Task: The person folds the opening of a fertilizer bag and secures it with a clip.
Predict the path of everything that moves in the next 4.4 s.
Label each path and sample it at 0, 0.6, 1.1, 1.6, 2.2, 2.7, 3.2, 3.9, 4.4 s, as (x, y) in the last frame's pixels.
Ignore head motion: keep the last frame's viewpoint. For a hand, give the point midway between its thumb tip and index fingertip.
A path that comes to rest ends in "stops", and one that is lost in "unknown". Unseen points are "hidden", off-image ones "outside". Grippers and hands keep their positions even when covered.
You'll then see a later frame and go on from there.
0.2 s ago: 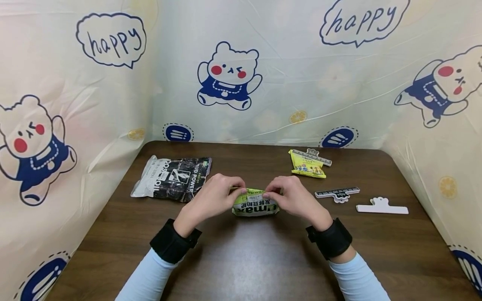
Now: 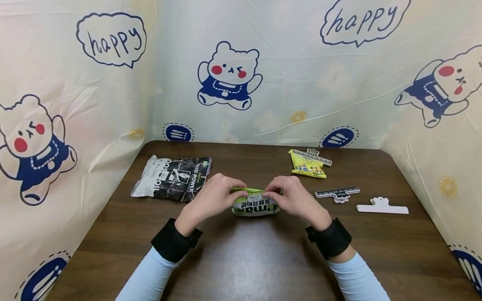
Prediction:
white bag clip with one black patterned side: (338, 194) (338, 194) (338, 194) (338, 194) (333, 194) (332, 195) (307, 199) (305, 200) (303, 203)
right hand: (257, 197) (263, 197) (266, 194) unknown

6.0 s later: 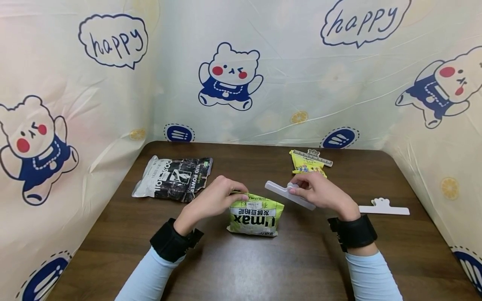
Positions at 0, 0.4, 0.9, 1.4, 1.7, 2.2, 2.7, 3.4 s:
green and white Umax fertilizer bag: (255, 216) (255, 216) (257, 217) (258, 219) (259, 221) stops
white bag clip with one black patterned side: (290, 194) (288, 194) (285, 199) (282, 203) (282, 206) (280, 207) (281, 208) (284, 209)
right hand: (283, 191) (283, 191) (278, 196) (274, 200) (273, 201) (270, 203) stops

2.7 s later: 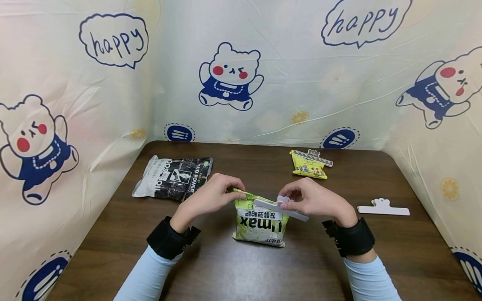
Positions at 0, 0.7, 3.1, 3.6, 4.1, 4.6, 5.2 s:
white bag clip with one black patterned side: (281, 208) (284, 209) (276, 205) (275, 205) (274, 202) (272, 201) (268, 199)

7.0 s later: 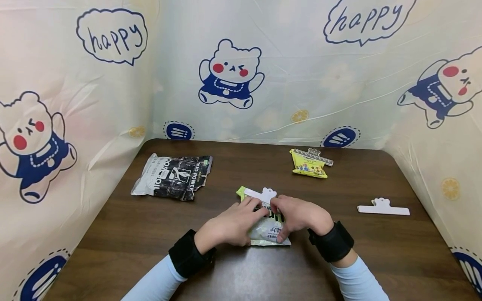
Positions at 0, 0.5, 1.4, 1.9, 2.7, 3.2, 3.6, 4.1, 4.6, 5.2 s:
green and white Umax fertilizer bag: (265, 221) (265, 217) (265, 209) (264, 202) (264, 196) (268, 188) (267, 185) (268, 180) (268, 178) (267, 174)
white bag clip with one black patterned side: (266, 197) (267, 195) (267, 188) (267, 183) (270, 177) (272, 173) (271, 169) (271, 165) (271, 163) (270, 159)
left hand: (253, 228) (253, 223) (250, 217) (249, 213) (244, 222) (253, 217) (254, 215) (255, 213) (255, 212) (253, 205)
right hand: (269, 227) (267, 224) (268, 220) (267, 213) (265, 206) (263, 214) (263, 214) (263, 209) (265, 209) (265, 202)

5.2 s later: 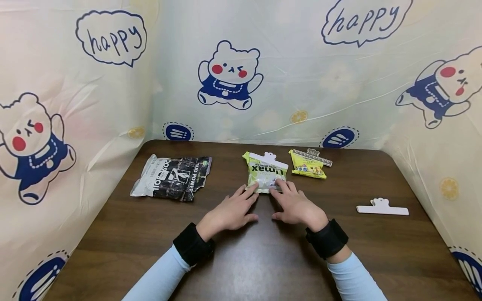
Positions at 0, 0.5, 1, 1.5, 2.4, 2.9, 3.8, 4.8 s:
green and white Umax fertilizer bag: (267, 174) (267, 169) (268, 165) stops
white bag clip with one black patterned side: (269, 160) (270, 155) (270, 151) stops
black and white Bud Power soil bag: (172, 177) (172, 177) (172, 177) (172, 177) (172, 177) (172, 177) (174, 178) (182, 179)
left hand: (252, 206) (253, 199) (255, 195) (257, 191) (239, 184) (208, 175) (214, 181) (185, 178)
right hand: (264, 203) (264, 197) (265, 192) (266, 188) (262, 195) stops

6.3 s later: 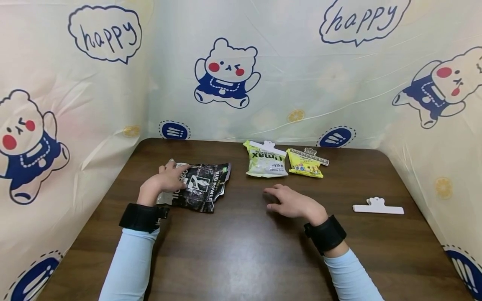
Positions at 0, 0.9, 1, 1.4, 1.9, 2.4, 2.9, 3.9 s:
black and white Bud Power soil bag: (190, 186) (210, 197) (213, 198) (226, 203) (236, 208) (238, 211) (247, 222) (258, 233)
left hand: (180, 175) (197, 189) (198, 191) (207, 203) (213, 198) (212, 209) (222, 221) (232, 230)
right hand: (259, 198) (258, 200) (258, 200) (258, 200) (263, 196) (263, 198) (264, 200) (269, 207)

